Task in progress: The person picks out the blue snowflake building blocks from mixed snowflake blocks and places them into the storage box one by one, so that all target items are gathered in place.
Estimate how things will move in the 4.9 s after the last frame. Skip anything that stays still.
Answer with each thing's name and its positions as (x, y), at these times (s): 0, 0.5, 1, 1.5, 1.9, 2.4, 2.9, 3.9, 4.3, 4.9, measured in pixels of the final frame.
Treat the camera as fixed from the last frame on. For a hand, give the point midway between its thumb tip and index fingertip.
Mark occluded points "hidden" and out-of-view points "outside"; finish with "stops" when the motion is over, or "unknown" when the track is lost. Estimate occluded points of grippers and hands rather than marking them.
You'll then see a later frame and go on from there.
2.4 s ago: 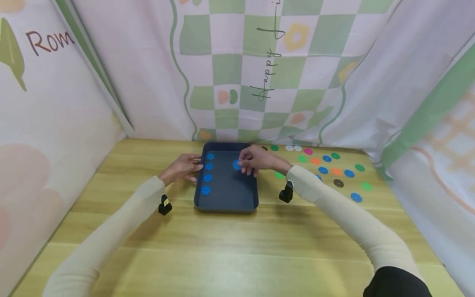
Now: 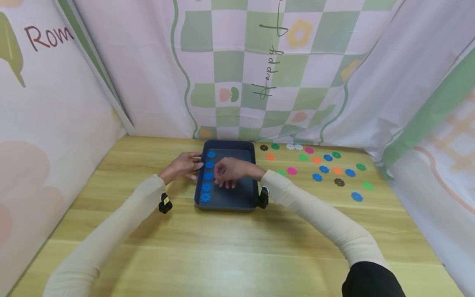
blue snowflake block: (317, 177) (317, 177) (317, 177) (317, 177) (317, 177) (317, 177) (314, 175) (301, 165) (288, 150) (251, 145)
right hand: (227, 182) (228, 180) (263, 162) (295, 156) (314, 158) (325, 170) (324, 177) (314, 163) (300, 149) (263, 144)

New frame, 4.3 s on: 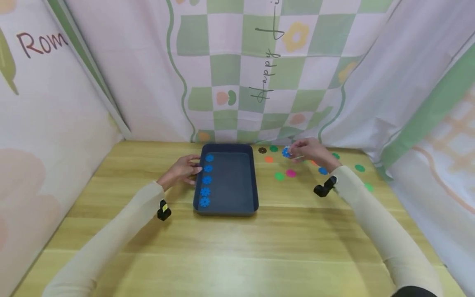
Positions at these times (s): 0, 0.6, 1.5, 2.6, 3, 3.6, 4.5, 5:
blue snowflake block: (286, 153) (249, 148) (221, 158) stops
right hand: (299, 151) (262, 146) (232, 158) (253, 148) (290, 146) (322, 146) (339, 155) (334, 160)

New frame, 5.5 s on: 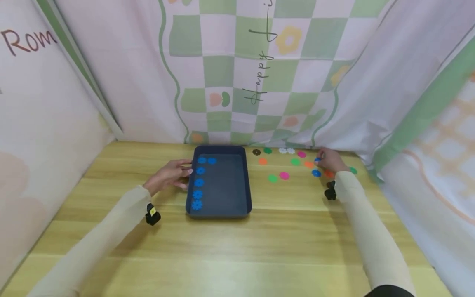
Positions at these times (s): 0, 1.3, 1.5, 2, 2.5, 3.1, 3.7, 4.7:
blue snowflake block: (318, 159) (296, 161) (288, 158) (249, 154) (221, 168) (214, 169) stops
right hand: (327, 161) (306, 157) (297, 154) (260, 150) (234, 166) (227, 169) (230, 168) (275, 158)

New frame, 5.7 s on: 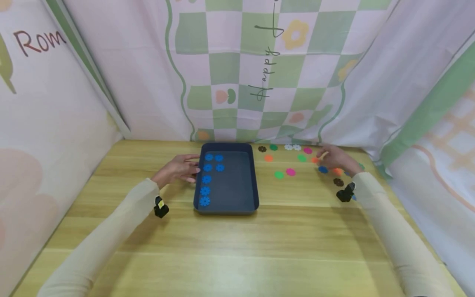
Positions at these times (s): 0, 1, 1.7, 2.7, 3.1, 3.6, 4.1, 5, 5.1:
blue snowflake block: (323, 170) (322, 167) (295, 167) (234, 163) (220, 176) stops
right hand: (328, 161) (337, 165) (308, 166) (248, 162) (234, 173) (233, 178) (235, 176) (258, 158) (266, 156)

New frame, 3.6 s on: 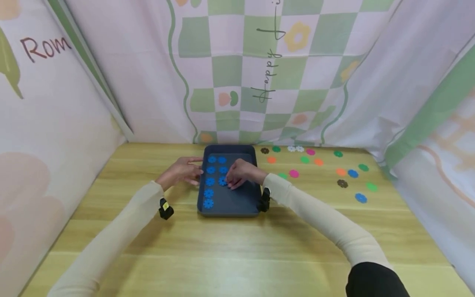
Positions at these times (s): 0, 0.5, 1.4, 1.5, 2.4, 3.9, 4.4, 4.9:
blue snowflake block: (361, 198) (361, 198) (361, 198) (361, 198) (361, 198) hidden (301, 176) (264, 174)
right hand: (236, 180) (238, 177) (261, 160) (269, 158) (336, 164) unknown

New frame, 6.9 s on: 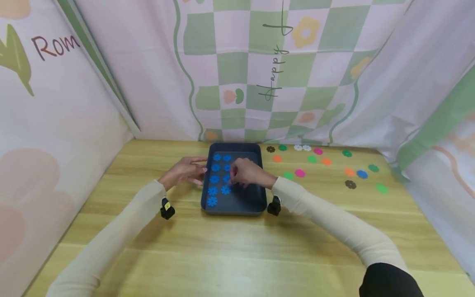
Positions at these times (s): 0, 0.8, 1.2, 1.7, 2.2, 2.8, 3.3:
right hand: (242, 182) (268, 171) (295, 165) (333, 163) (361, 163) (374, 172) (375, 171)

